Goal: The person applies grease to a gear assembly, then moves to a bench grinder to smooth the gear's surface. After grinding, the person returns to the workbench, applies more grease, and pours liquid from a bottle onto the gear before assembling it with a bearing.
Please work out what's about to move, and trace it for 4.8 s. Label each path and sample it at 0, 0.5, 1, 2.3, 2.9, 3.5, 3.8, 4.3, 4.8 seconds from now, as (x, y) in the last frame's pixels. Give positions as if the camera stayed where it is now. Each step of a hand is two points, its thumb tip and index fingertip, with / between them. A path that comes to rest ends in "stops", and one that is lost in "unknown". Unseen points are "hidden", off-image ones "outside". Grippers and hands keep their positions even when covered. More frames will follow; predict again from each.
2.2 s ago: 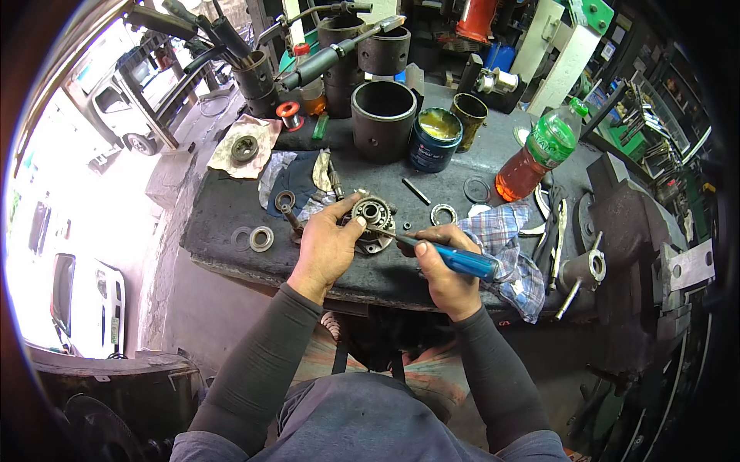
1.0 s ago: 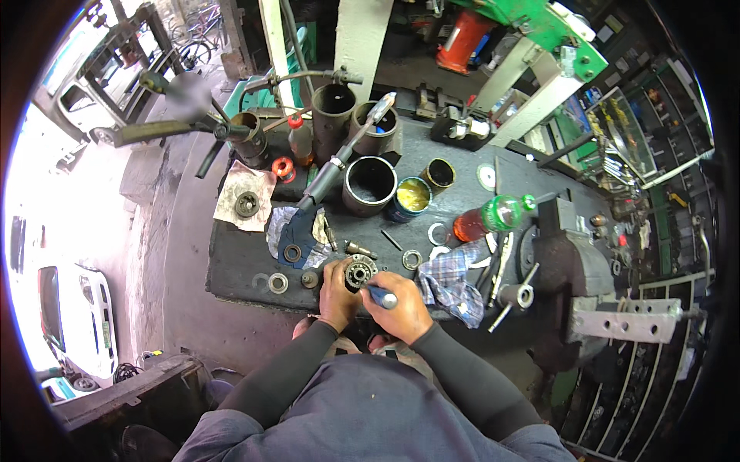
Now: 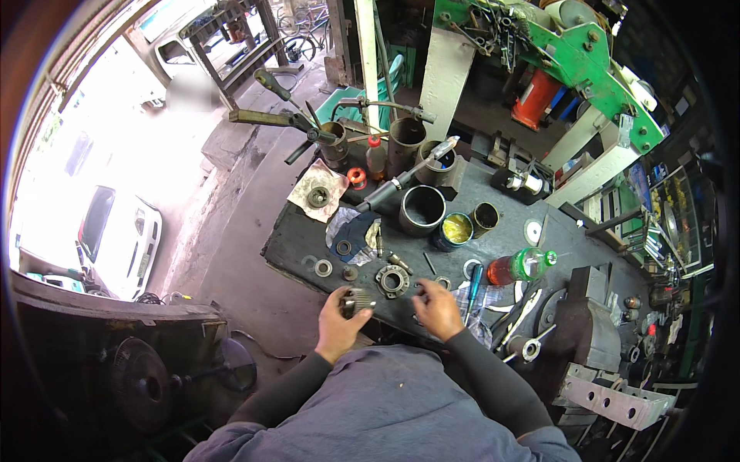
toothed metal gear with hollow hub: (356, 303) (300, 295) (367, 286) (407, 314) (416, 308) (425, 312) (428, 317) (429, 323) (423, 327)
flanged steel shaft: (349, 273) (354, 277) (409, 306) (428, 328) (436, 332) (444, 332) (451, 333) (453, 343) (453, 344)
left hand: (367, 309)/(349, 287) (291, 293)/(299, 283) (361, 288)/(368, 269) (413, 333)/(410, 299) (413, 326)/(418, 289) (422, 332)/(423, 295) (426, 343)/(427, 294) (426, 336)/(432, 302) (422, 348)/(429, 303)
right hand: (414, 300)/(418, 281) (356, 269)/(358, 270) (416, 319)/(417, 304) (412, 339)/(426, 304) (418, 338)/(436, 310) (424, 338)/(447, 300) (453, 318)/(432, 313) (435, 344)/(448, 324) (431, 340)/(439, 323)

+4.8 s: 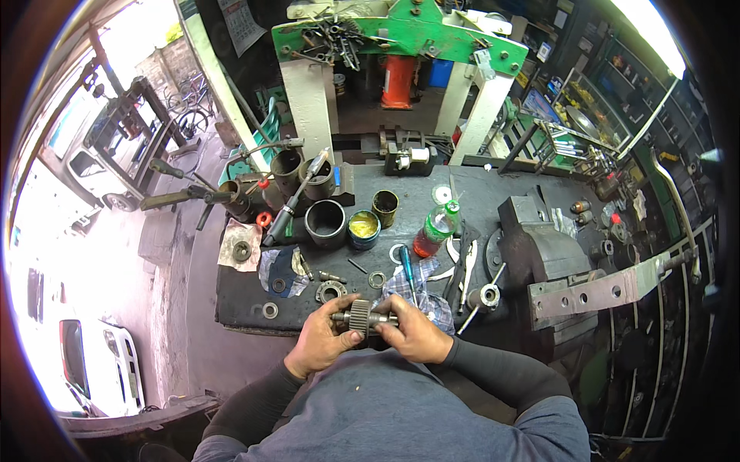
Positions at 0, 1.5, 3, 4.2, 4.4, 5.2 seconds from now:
toothed metal gear with hollow hub: (360, 318) (251, 337) (157, 385) (114, 221) (130, 216) (167, 115)
left hand: (364, 335)/(358, 296) (240, 342)/(245, 327) (147, 386)/(154, 380) (110, 217)/(114, 218) (126, 213)/(130, 213) (166, 110)/(169, 112)
right hand: (372, 326)/(374, 308) (318, 311)/(307, 294) (192, 316)/(184, 302) (199, 211)/(206, 211) (215, 211)/(221, 212) (186, 113)/(191, 113)

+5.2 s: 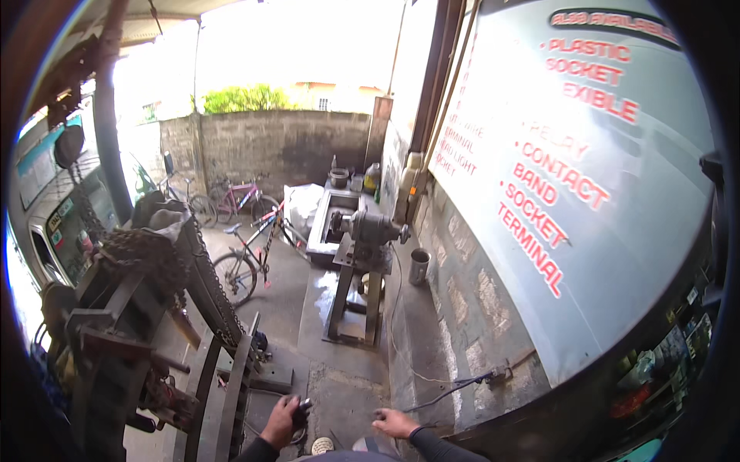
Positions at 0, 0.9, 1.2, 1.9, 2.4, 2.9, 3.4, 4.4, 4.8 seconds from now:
toothed metal gear with hollow hub: (301, 413) (314, 250) (319, 246) (334, 247) stops
left hand: (296, 398)/(301, 397) (321, 249)/(315, 251) (324, 245)/(319, 248) (334, 247)/(330, 249) stops
right hand: (372, 421)/(375, 411) (371, 265)/(366, 271) (366, 271)/(360, 275) (332, 245)/(334, 250) (331, 247)/(332, 254) (336, 241)/(332, 248) (333, 248)/(331, 254) stops

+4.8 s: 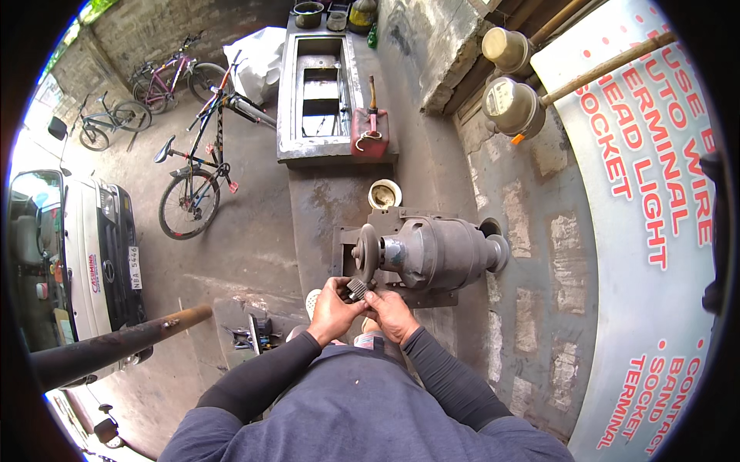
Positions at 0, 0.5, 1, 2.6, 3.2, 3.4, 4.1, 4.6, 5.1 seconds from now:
toothed metal gear with hollow hub: (357, 288) (361, 290) (360, 289) (362, 290) (373, 309) (370, 305) (369, 297) stops
left hand: (366, 300)/(347, 280) (361, 308)/(348, 280) (366, 297)/(359, 280) (370, 303)/(361, 285) (368, 333)/(363, 295) (366, 317)/(363, 293) (360, 291)/(357, 284) (362, 304)/(358, 292) (361, 290)/(357, 285)
right hand: (366, 292)/(356, 295) (361, 291)/(353, 293) (369, 297)/(360, 291) (373, 292)/(360, 292) (376, 319)/(369, 294) (382, 303)/(371, 298) (377, 287)/(363, 287) (381, 294)/(369, 290) (377, 288)/(364, 287)

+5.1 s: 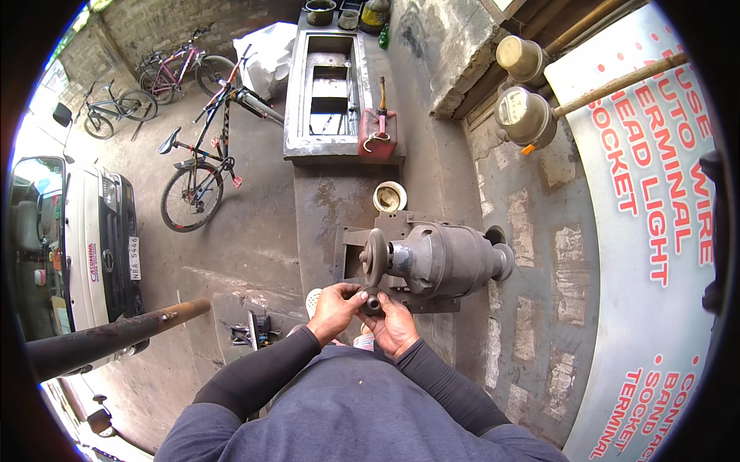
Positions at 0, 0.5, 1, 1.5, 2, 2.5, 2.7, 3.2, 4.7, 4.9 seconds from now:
left hand: (366, 293)/(362, 289) (365, 293)/(361, 289) (368, 313)/(365, 298) (367, 294)/(361, 290) (363, 295)/(360, 292) (368, 313)/(363, 300) (368, 301)/(363, 291) (367, 299)/(364, 296) (364, 296)/(362, 292) (367, 311)/(365, 298)

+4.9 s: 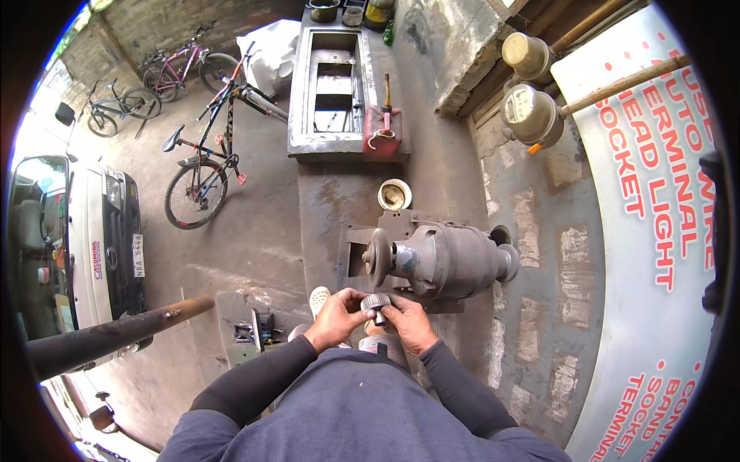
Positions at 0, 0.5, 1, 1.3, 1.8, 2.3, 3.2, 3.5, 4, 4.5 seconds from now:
left hand: (370, 312)/(368, 299) (368, 294)/(365, 291) (369, 296)/(368, 293) (373, 315)/(367, 303) (368, 297)/(366, 294) (373, 317)/(369, 300) (369, 295)/(365, 292) (369, 313)/(363, 299) (369, 295)/(363, 292) (373, 312)/(366, 298)

